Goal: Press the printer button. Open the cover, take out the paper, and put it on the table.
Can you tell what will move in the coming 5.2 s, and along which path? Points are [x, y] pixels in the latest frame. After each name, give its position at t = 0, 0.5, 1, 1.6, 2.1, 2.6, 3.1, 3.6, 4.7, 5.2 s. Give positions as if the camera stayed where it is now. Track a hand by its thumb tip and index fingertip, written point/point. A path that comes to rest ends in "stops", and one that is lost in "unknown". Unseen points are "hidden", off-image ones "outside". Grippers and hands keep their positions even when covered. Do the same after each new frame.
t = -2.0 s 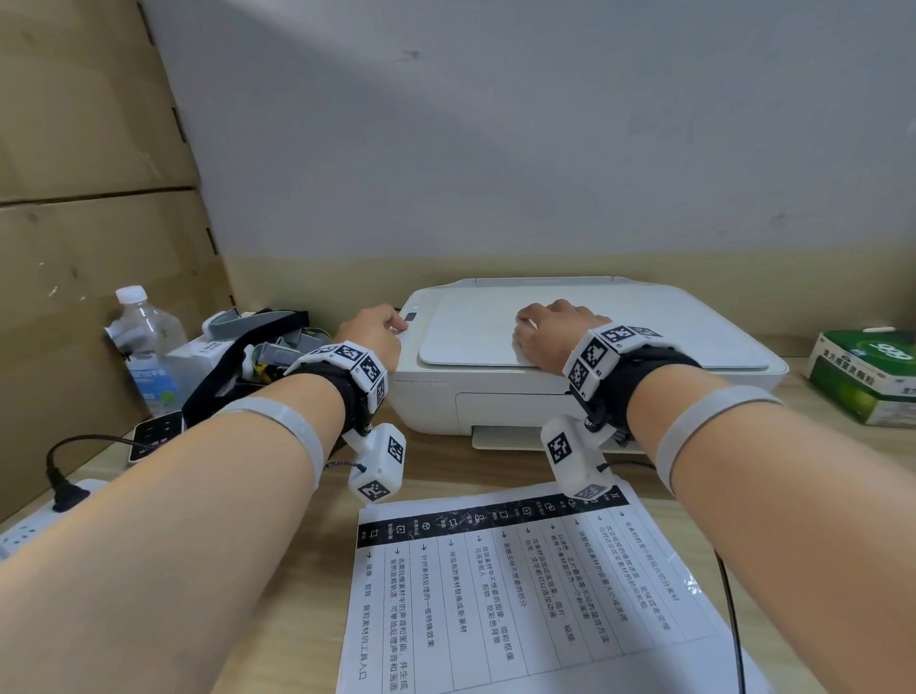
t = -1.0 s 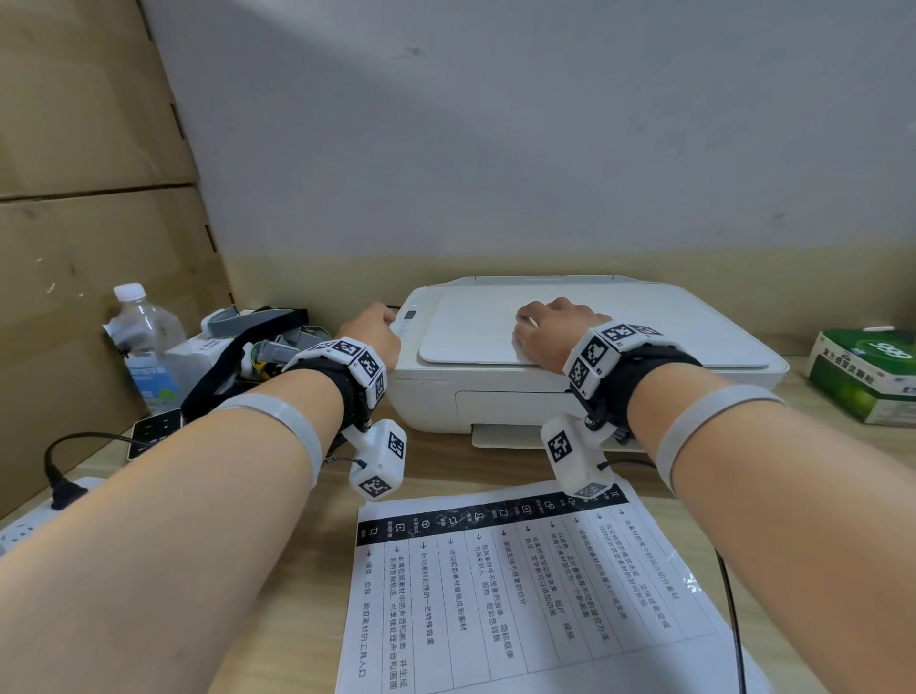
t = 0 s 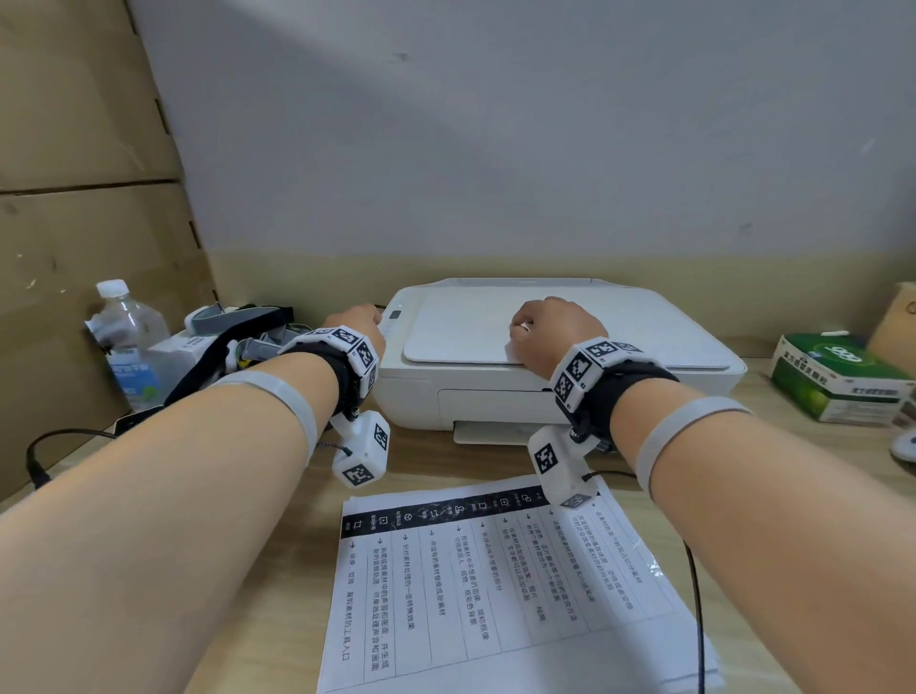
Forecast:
white printer cover: [561, 323] [535, 320] [553, 309] [555, 205] [541, 192] stops
white paper sheet: hidden hidden [533, 345] [533, 345] [533, 345] [533, 345] [533, 342] [543, 333] outside [874, 591]
left hand: [367, 336]/[377, 333] [406, 336]/[410, 330] [440, 296]/[432, 294] [425, 137]/[432, 200] [453, 192]/[440, 218] [468, 263]/[451, 273] [474, 287]/[463, 290] [481, 286]/[463, 297] [869, 531]/[851, 528] [780, 513]/[763, 520]
right hand: [523, 324]/[514, 328] [629, 345]/[651, 354] [689, 273]/[700, 299] [698, 142]/[695, 183] [648, 211]/[647, 217] [633, 281]/[641, 292] [630, 290]/[624, 284] [631, 311]/[646, 288] outside outside

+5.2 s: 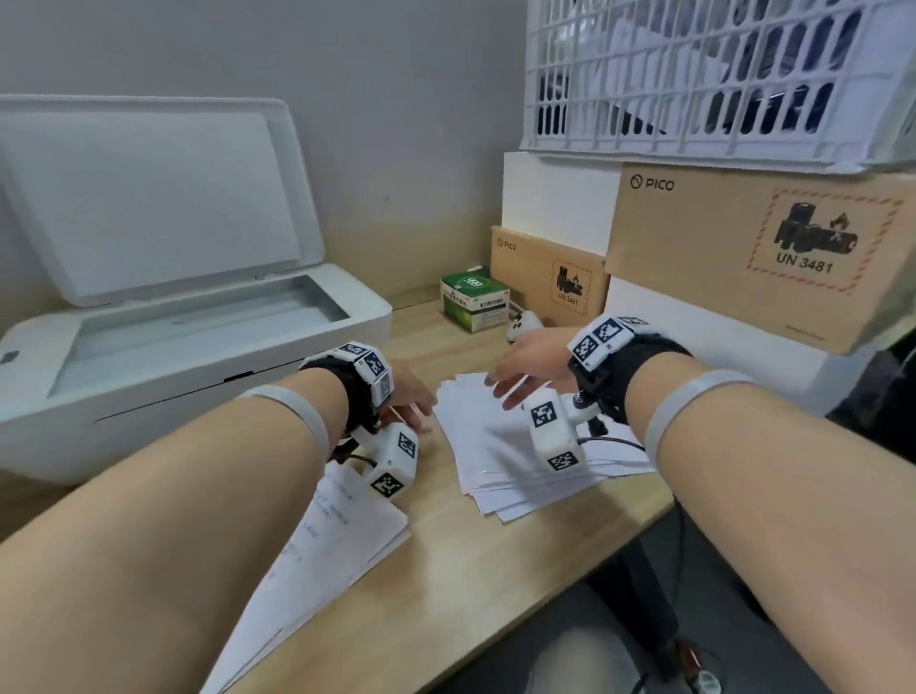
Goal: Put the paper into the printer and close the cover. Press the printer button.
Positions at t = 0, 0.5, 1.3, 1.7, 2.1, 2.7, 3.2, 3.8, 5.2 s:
white printer cover: [160, 197] [160, 197] [160, 197] [160, 197] [160, 197] [160, 197] [160, 197] [160, 197] [126, 307]
printed sheet with black band: [322, 551] [322, 551] [203, 560] [200, 413] [178, 272] [207, 303] [203, 323] [198, 326] hidden
left hand: [432, 404]/[426, 414] [193, 526]/[160, 514] [141, 548]/[102, 537] [51, 473]/outside outside [58, 308]/[68, 297] [78, 327]/[89, 314] [28, 243]/[26, 222] outside
right hand: [487, 382]/[494, 391] [324, 473]/[333, 466] [307, 422]/[311, 427] [313, 301]/[322, 301] [331, 210]/[333, 211] [318, 271]/[312, 267] [300, 297]/[289, 298] [259, 209]/[255, 223] [181, 346]/[184, 319]

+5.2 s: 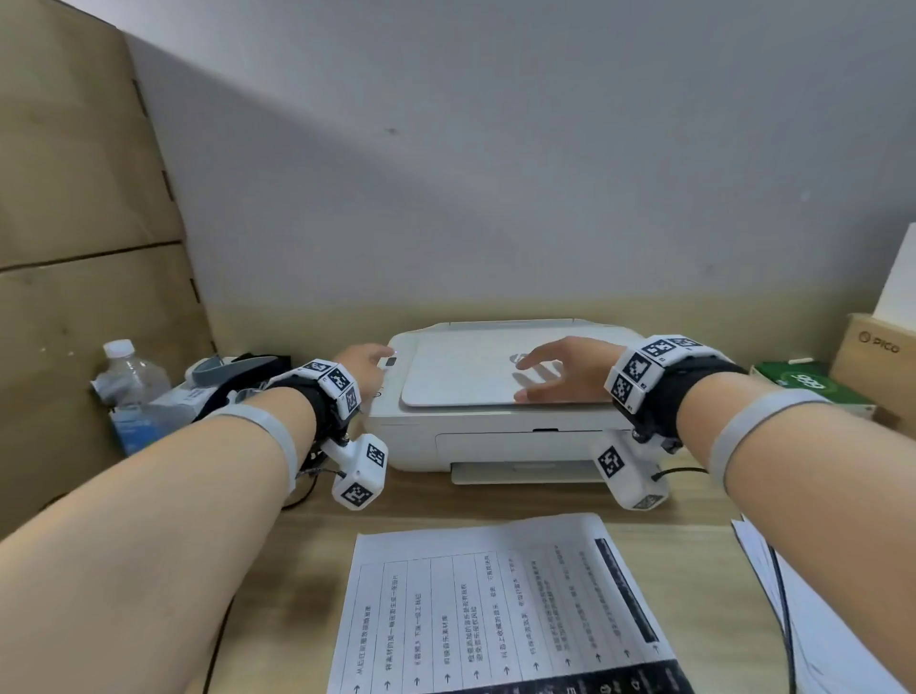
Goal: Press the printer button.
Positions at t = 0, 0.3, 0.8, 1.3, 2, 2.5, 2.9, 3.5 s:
white printer cover: [518, 363] [537, 371] stops
left hand: [378, 368]/[391, 349] [370, 380]/[391, 366] [364, 376]/[386, 362] [365, 379]/[388, 364] [361, 384]/[386, 376] [359, 383]/[387, 375] [368, 382]/[383, 382] [366, 384]/[381, 385]
right hand: [516, 392]/[516, 365] [504, 375]/[505, 369] [497, 373]/[497, 358] stops

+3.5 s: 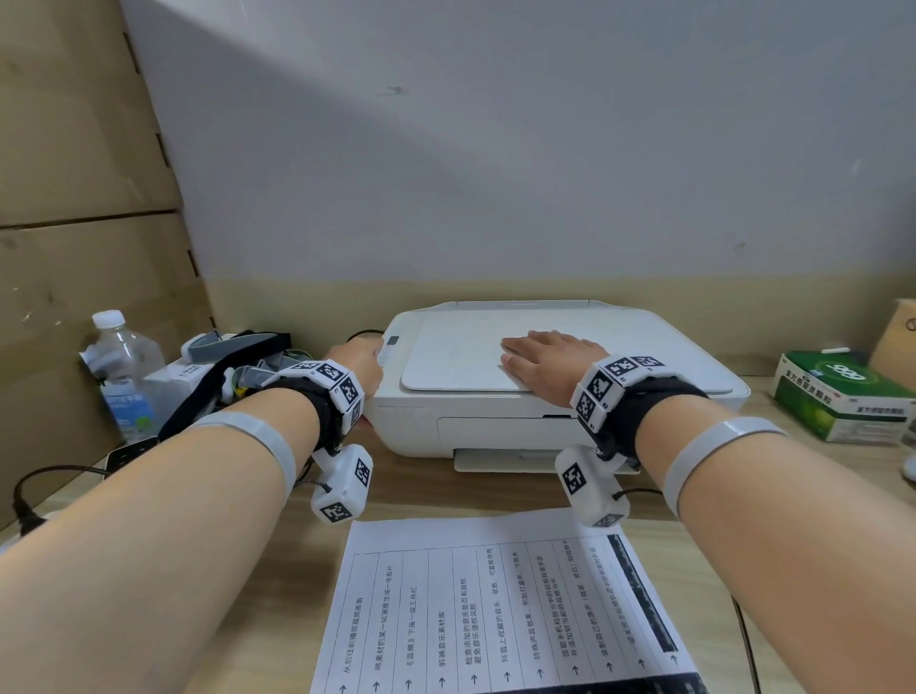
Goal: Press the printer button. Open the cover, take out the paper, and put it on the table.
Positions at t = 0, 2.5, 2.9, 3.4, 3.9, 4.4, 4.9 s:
white printer cover: [557, 348] [539, 217] stops
printed sheet with black band: hidden [536, 349] [536, 349] [536, 349] [561, 349] [572, 345] [594, 346]
left hand: [365, 363]/[381, 364] [438, 226]/[433, 229] [453, 254]/[450, 258] [458, 324]/[440, 324] [515, 384]/[507, 349] [510, 361]/[506, 366] [551, 354]/[542, 361]
right hand: [506, 354]/[507, 340] [644, 231]/[649, 250] [640, 260]/[640, 282] [633, 317]/[643, 328] [619, 361]/[624, 348] [643, 320]/[662, 338] [704, 323]/[694, 326]

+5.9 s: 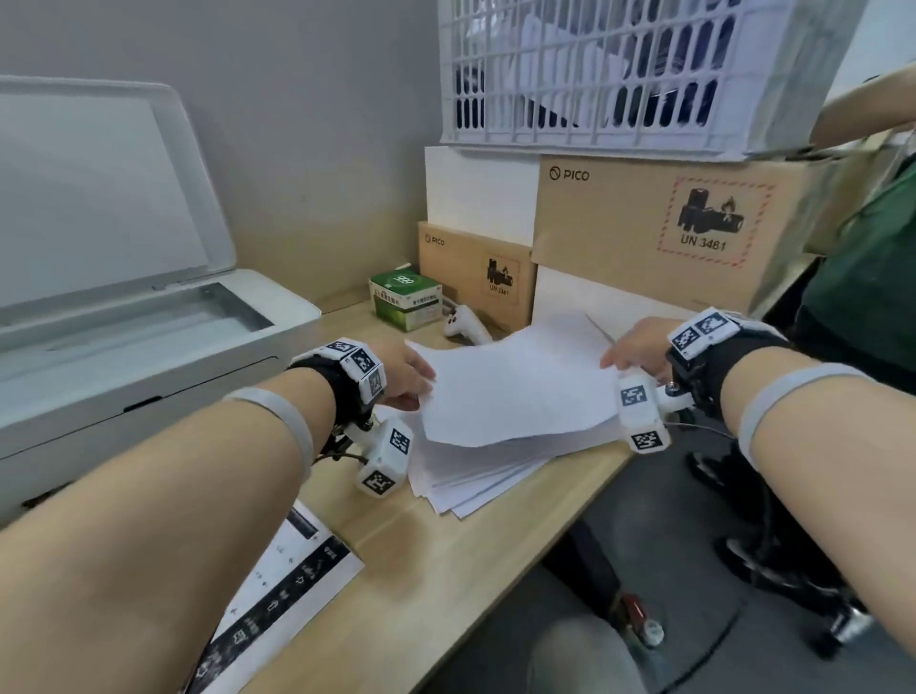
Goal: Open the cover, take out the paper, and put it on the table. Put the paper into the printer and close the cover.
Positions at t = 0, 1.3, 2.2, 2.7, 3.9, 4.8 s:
white printer cover: [86, 189] [86, 189] [86, 189] [86, 189] [86, 189] [34, 194]
printed sheet with black band: [518, 386] [453, 416] stops
printed sheet with two black bands: [279, 594] [189, 615] [73, 244] [83, 335] [69, 348] [69, 348]
left hand: [425, 392]/[432, 384] [167, 566]/[136, 556] outside outside outside outside
right hand: [610, 370]/[618, 367] [224, 506]/[246, 484] [249, 185]/[219, 204] [225, 296]/[195, 298] [138, 210]/[144, 202] [19, 181]/[18, 115]

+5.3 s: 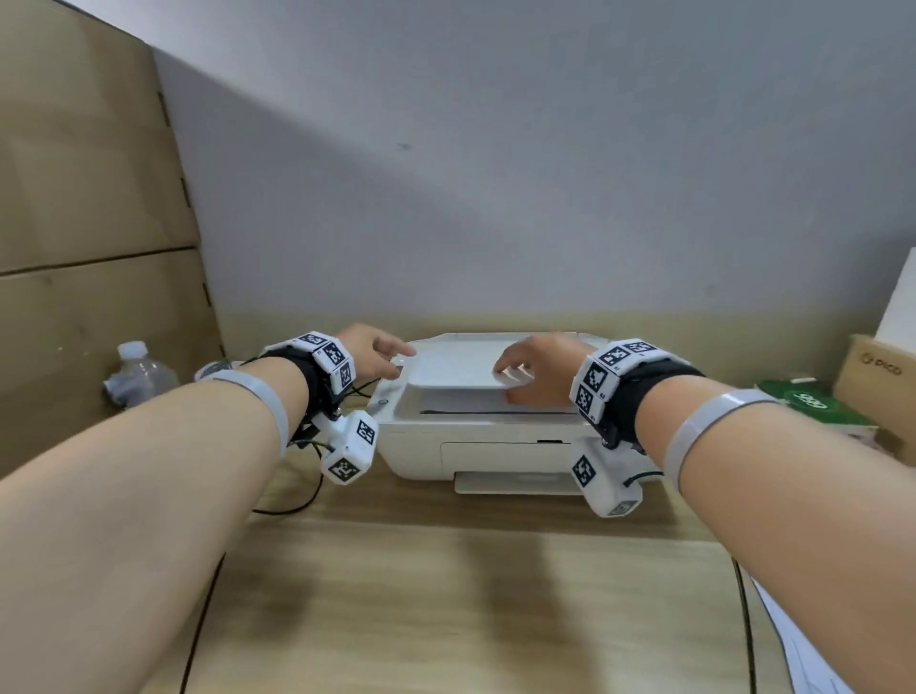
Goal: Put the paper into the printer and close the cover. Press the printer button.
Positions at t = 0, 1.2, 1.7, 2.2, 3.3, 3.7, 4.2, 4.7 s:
white printer cover: [501, 359] [546, 380] stops
left hand: [398, 378]/[415, 357] [373, 387]/[397, 378] [371, 390]/[396, 381] [370, 388]/[391, 385] [374, 391]/[394, 380] [377, 391]/[383, 371] [374, 391]/[382, 382] [374, 389]/[383, 380]
right hand: [502, 390]/[496, 373] [477, 388]/[478, 375] stops

